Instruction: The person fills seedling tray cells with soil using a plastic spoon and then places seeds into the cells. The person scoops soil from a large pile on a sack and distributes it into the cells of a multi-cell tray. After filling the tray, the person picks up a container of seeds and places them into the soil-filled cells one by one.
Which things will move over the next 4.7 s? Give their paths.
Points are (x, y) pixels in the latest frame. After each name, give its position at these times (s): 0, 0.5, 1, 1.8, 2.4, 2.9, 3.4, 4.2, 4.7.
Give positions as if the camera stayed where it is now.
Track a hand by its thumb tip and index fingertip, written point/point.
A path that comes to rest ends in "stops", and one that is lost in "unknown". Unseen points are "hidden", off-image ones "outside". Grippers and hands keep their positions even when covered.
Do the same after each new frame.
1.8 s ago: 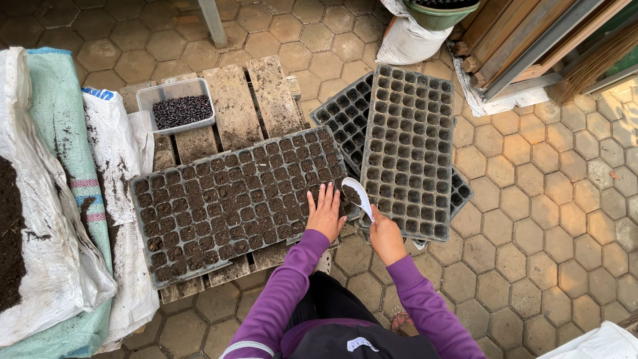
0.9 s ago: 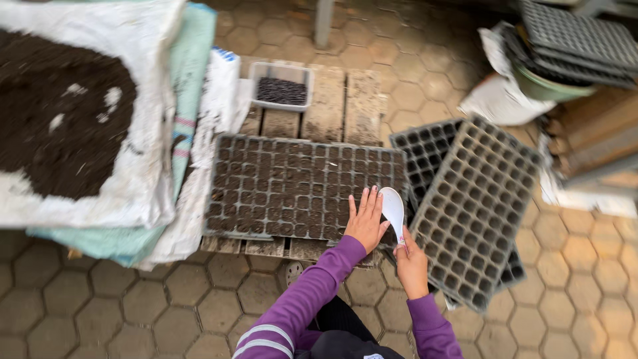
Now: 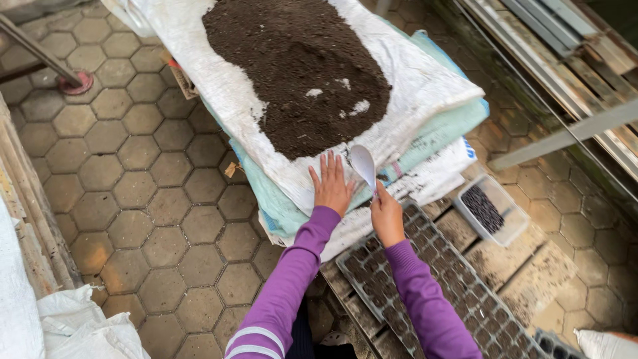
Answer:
white plastic spoon: (367, 171) (330, 137) (329, 152) (351, 156) (466, 266) outside outside outside outside
left hand: (353, 181)/(336, 155) (310, 153)/(287, 139) (321, 142)/(304, 126) (352, 143)/(341, 122) (472, 262)/(473, 229) outside outside outside outside
right hand: (376, 199)/(378, 181) (338, 163)/(342, 146) (334, 168)/(332, 157) (352, 170)/(352, 156) (459, 290)/(464, 269) outside outside outside outside

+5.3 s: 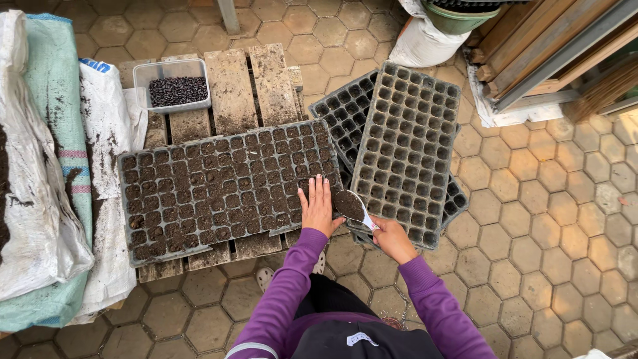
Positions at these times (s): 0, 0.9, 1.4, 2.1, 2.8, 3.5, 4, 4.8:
white plastic spoon: (360, 212) (361, 208) (364, 204) (361, 213) (367, 207) (365, 197) (354, 187) (326, 177)
left hand: (342, 221)/(323, 179) (340, 213)/(320, 173) (337, 217)/(333, 192) (339, 218)/(324, 183) (339, 209)/(325, 175) (336, 206)/(329, 183) (334, 206)/(325, 182) (306, 208)/(290, 185)
right hand: (376, 232)/(366, 216) (376, 226)/(370, 212) (379, 223)/(373, 208) (379, 224)/(371, 213) (385, 226)/(378, 212) (383, 216)/(376, 202) (371, 203)/(367, 189) (342, 191)/(336, 179)

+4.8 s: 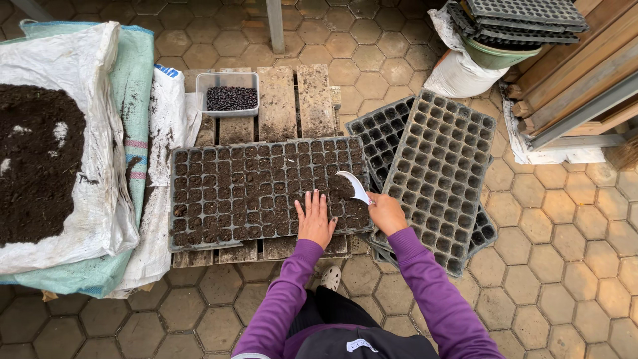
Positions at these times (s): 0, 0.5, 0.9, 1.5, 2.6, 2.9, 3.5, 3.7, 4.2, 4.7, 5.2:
white plastic spoon: (357, 190) (374, 197) (378, 195) (373, 196) (366, 157) (363, 146) (358, 143) (359, 144) (333, 163) (291, 173) (197, 200)
left hand: (335, 218)/(321, 195) (346, 214)/(335, 188) (346, 207)/(336, 183) (355, 215)/(344, 187) (354, 195)/(346, 170) (351, 192)/(346, 169) (350, 192)/(344, 170) (349, 186)/(341, 163) (340, 176)/(319, 153) (295, 183)/(268, 167) (204, 220)/(178, 215)
right hand: (372, 205)/(367, 193) (391, 215)/(384, 201) (393, 214)/(387, 200) (389, 215)/(383, 201) (379, 174)/(375, 162) (377, 164)/(373, 151) (377, 158)/(370, 146) (376, 160)/(368, 149) (354, 180)/(346, 170) (317, 184)/(308, 175) (231, 201)/(220, 193)

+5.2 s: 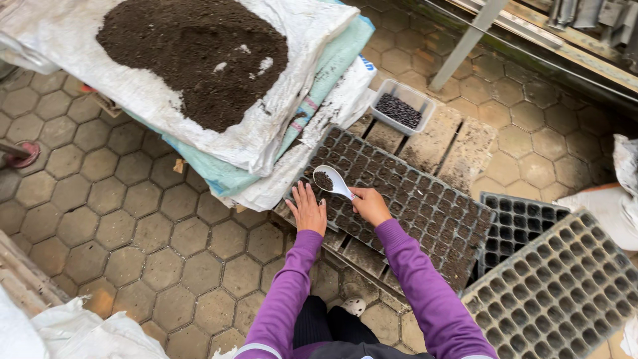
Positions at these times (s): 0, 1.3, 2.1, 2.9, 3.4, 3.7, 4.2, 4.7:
white plastic spoon: (336, 183) (345, 181) (298, 118) (238, 81) (241, 86) stops
clear plastic container of black seeds: (402, 107) (402, 107) (402, 107) (402, 107) (402, 107) (407, 112) (406, 120) (368, 133)
left hand: (322, 201)/(306, 183) (321, 200)/(313, 177) (293, 130)/(274, 107) (235, 110)/(223, 93) (336, 92)/(334, 69) (386, 117)/(391, 94) (383, 117)/(386, 98) (342, 134)/(347, 116)
right hand: (355, 200)/(348, 187) (359, 204)/(357, 192) (312, 142)/(311, 131) (249, 104)/(251, 92) (379, 109)/(386, 96) (427, 129)/(441, 117) (427, 139)/(427, 138) (403, 138)/(408, 126)

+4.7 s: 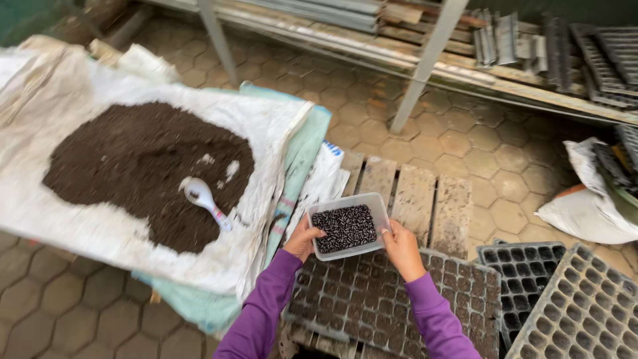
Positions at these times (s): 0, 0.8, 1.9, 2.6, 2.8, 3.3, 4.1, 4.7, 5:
clear plastic container of black seeds: (347, 226) (295, 355) outside outside outside outside outside outside (288, 355)
left hand: (321, 233)/(320, 208) outside/(267, 332) outside outside outside outside outside outside/(247, 355) outside/(255, 349)
right hand: (385, 226)/(386, 210) outside (287, 312)/(284, 309) outside outside (297, 292)/(294, 288) (301, 273)/(301, 270) outside outside

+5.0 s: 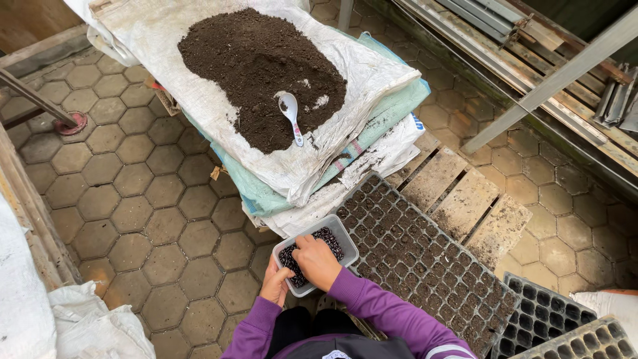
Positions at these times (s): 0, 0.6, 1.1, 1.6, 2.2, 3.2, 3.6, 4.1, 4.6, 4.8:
clear plastic container of black seeds: (315, 254) (309, 245) (309, 241) (321, 235) (303, 237) (318, 227) (317, 224) (325, 219) (332, 216) (324, 220)
left hand: (289, 272)/(286, 243) (288, 263)/(281, 237) (289, 255)/(285, 228) (295, 248)/(294, 223) (280, 255)/(277, 229) (293, 239)/(293, 216) (293, 241)/(290, 212) (302, 237)/(298, 211) (308, 231)/(303, 207) (302, 235)/(298, 210)
right hand: (299, 262)/(300, 260) (358, 202)/(360, 202) (320, 235)/(314, 230) (304, 237)/(305, 235) (361, 197)/(363, 198) (307, 225)/(305, 219) (375, 188)/(375, 186) (362, 187)/(358, 184) (322, 216)/(321, 213) (353, 191)/(352, 190)

